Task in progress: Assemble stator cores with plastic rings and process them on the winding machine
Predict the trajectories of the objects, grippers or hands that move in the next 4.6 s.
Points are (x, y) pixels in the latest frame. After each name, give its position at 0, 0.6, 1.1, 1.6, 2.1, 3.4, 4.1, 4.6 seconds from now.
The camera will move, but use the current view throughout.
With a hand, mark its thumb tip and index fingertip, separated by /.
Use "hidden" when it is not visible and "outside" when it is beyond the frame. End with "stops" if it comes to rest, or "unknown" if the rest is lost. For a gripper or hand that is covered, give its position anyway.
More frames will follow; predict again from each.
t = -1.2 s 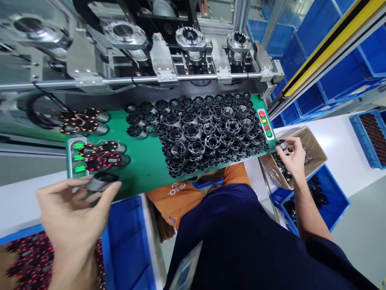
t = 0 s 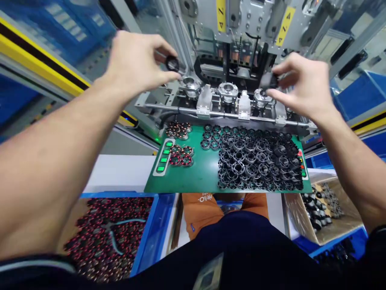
stator core with black rings: (173, 64) (187, 75) (190, 75) (191, 80) (192, 87) (193, 83) stops
stator core with black rings: (269, 81) (231, 83) (231, 81) (231, 83) (224, 91) (231, 91) stops
left hand: (186, 74)/(169, 57) (188, 71)/(183, 71) (189, 85)/(189, 72) (200, 95)/(193, 72) (196, 93)/(195, 77) (182, 196)/(181, 186) (233, 216)/(230, 209) (247, 233)/(246, 227)
right hand: (266, 94)/(271, 76) (232, 92)/(231, 81) (231, 91)/(230, 80) (227, 95)/(227, 80) (221, 98)/(225, 80) (300, 173)/(306, 167) (292, 172)/(298, 166) (334, 234)/(342, 235)

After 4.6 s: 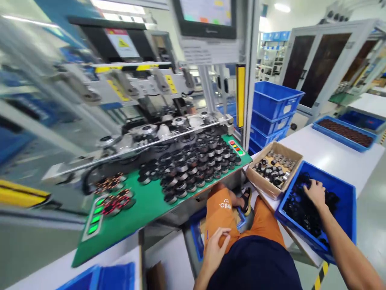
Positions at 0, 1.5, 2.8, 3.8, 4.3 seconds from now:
silver metal stator core: hidden (278, 152) (281, 171) stops
black plastic ring: hidden (310, 181) (284, 171) (284, 171) hidden
left hand: (231, 233)/(232, 232) (280, 155)/(277, 154) (280, 163)/(285, 172) (283, 164)/(288, 170) (285, 163)/(287, 166)
right hand: (302, 181)/(307, 177) (305, 175)/(305, 177) (284, 177)/(284, 171) (286, 178)/(284, 170) (287, 172)/(292, 172)

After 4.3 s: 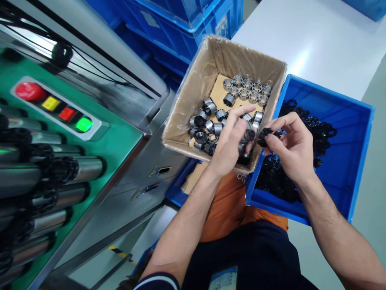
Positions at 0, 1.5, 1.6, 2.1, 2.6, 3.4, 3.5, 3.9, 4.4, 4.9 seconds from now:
silver metal stator core: (242, 150) (241, 118) (241, 121) (255, 133) (251, 132) (251, 137) (253, 136) hidden hidden hidden
silver metal stator core: hidden hidden hidden hidden hidden hidden hidden (241, 134) (249, 126) (245, 130)
black plastic ring: (265, 136) (268, 133) (265, 135) (264, 132) (257, 133) (258, 136) (259, 136) hidden hidden hidden
black plastic ring: hidden hidden hidden hidden hidden hidden hidden hidden (276, 141) (279, 121)
left hand: (248, 115)/(258, 112) (238, 102)/(241, 106) (233, 92)/(253, 114) (252, 116)/(265, 128) (246, 118)/(263, 127) (248, 118)/(268, 121) (254, 119)/(272, 121) (247, 111)/(253, 125) (246, 108)/(257, 110) (263, 122)/(260, 127)
right hand: (259, 135)/(270, 131) (265, 127)/(257, 113) (268, 126)/(261, 118) (262, 128)/(266, 123) (255, 146)/(255, 126) (250, 147)/(251, 129) (251, 147)/(258, 116) (269, 157)/(268, 140) (267, 147)/(268, 139) (272, 124)/(274, 116)

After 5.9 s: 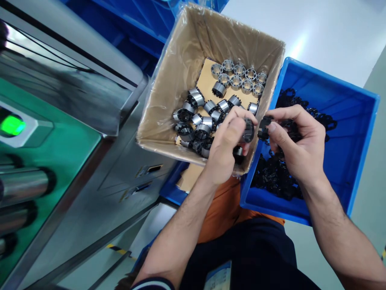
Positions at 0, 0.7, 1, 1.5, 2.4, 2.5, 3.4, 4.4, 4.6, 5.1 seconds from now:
black plastic ring: (265, 127) (260, 134) (259, 133) (257, 133) (258, 131) (258, 131) (257, 135) hidden hidden hidden
left hand: (242, 115)/(254, 129) (247, 118)/(259, 127) (244, 118)/(261, 124) (236, 112)/(262, 121) (242, 114)/(261, 120) (242, 115)/(260, 121) (258, 126)/(265, 123) (213, 76)/(220, 67) (209, 78)/(225, 66) (220, 70)/(221, 66)
right hand: (260, 122)/(261, 119) (256, 128)/(257, 125) (258, 126)/(256, 125) (259, 124)/(257, 122) (260, 123)/(264, 128) (258, 126)/(261, 129) (259, 130)/(253, 129) (265, 130)/(272, 123) (261, 128)/(256, 119) (257, 133)/(254, 115)

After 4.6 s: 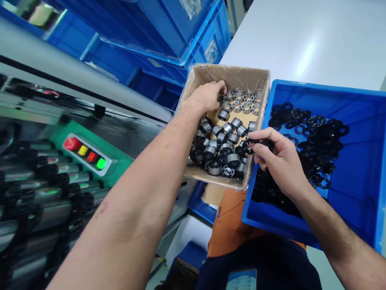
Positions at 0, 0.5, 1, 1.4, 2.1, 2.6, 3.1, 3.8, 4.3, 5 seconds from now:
silver metal stator core: (221, 97) (222, 96) (226, 126) (232, 144) (233, 150) (238, 154) (248, 163) hidden hidden hidden
silver metal stator core: hidden hidden (226, 147) (233, 164) (232, 168) (237, 171) (232, 161) (226, 147) (234, 146) (238, 145)
black plastic ring: (256, 146) (252, 150) (249, 146) (237, 145) (239, 150) (244, 154) (249, 170) hidden hidden hidden
black plastic ring: hidden hidden hidden hidden hidden hidden (275, 157) (246, 148) (241, 146) (243, 146)
left hand: (216, 106)/(228, 93) (223, 98)/(224, 95) (218, 114)/(235, 121) (222, 131)/(241, 139) (227, 141)/(246, 149) (230, 149)/(251, 133) (281, 175)/(260, 161) (224, 140)/(237, 126) (227, 137)/(244, 138) (231, 136)/(247, 141)
right hand: (250, 147)/(245, 140) (240, 155)/(240, 139) (240, 157)/(250, 128) (232, 163)/(236, 140) (236, 165)/(235, 147) (239, 170)/(238, 149) (273, 127)/(265, 120) (241, 161)/(246, 135) (238, 158)/(239, 142) (234, 159)/(240, 143)

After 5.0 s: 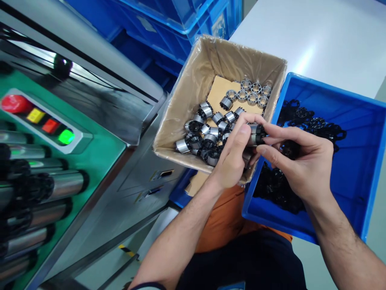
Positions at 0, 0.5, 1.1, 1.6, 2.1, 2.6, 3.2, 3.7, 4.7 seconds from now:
silver metal stator core: (253, 135) (250, 133) (223, 131) hidden hidden hidden hidden hidden hidden
silver metal stator core: hidden hidden hidden (244, 137) (244, 140) (247, 142) (248, 145) (233, 137) (253, 146)
black plastic ring: hidden hidden (262, 144) (258, 139) (251, 141) (254, 143) (255, 145) (232, 145) hidden
black plastic ring: hidden hidden hidden hidden hidden hidden hidden (273, 154) (263, 146)
left hand: (251, 122)/(260, 132) (256, 130)/(265, 132) (229, 120)/(224, 112) (231, 116)/(256, 135) (242, 129)/(258, 129) (246, 129)/(260, 131) (249, 131)/(263, 130) (229, 110)/(234, 127) (246, 131)/(272, 127)
right hand: (250, 148)/(259, 131) (252, 151)/(255, 133) (257, 149)/(249, 143) (247, 154)/(253, 129) (245, 158)/(251, 137) (244, 162)/(255, 142) (246, 160)/(256, 142) (266, 161)/(267, 154) (265, 141)/(260, 136)

